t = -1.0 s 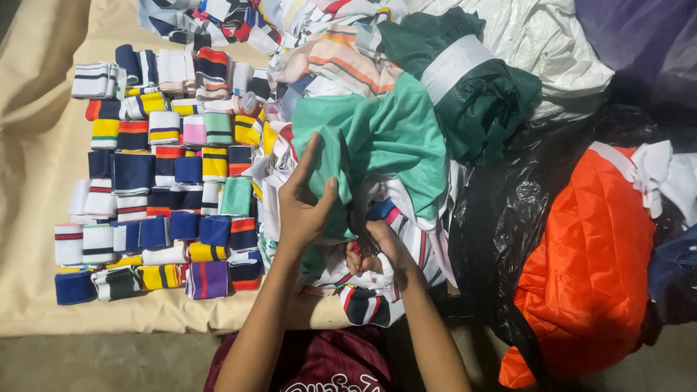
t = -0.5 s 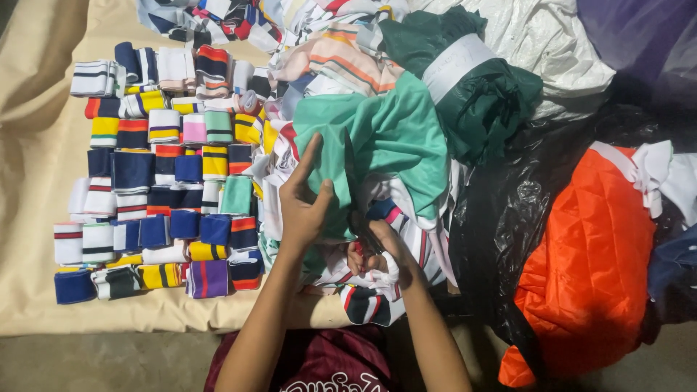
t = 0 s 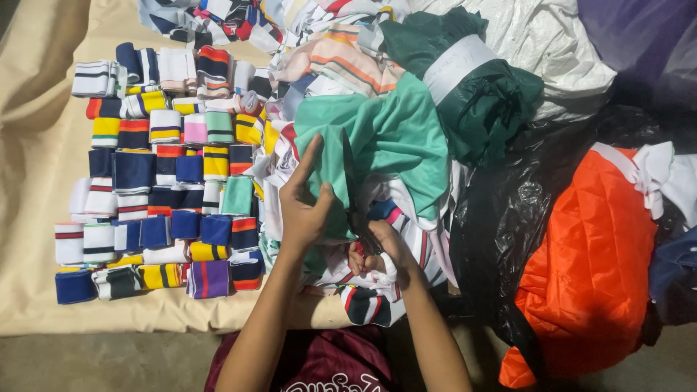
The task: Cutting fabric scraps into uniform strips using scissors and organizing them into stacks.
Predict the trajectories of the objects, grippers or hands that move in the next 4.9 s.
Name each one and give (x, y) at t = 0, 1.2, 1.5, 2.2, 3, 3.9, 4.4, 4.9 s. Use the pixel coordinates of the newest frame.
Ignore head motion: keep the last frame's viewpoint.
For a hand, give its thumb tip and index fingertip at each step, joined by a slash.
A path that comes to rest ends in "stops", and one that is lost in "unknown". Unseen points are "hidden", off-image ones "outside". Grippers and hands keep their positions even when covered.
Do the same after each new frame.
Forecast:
left hand: (328, 184)/(314, 137) (337, 189)/(326, 140) (334, 176)/(333, 156) (310, 163)/(284, 134) (321, 165)/(303, 131) (336, 171)/(298, 127) (337, 173)/(299, 128) (342, 180)/(305, 130)

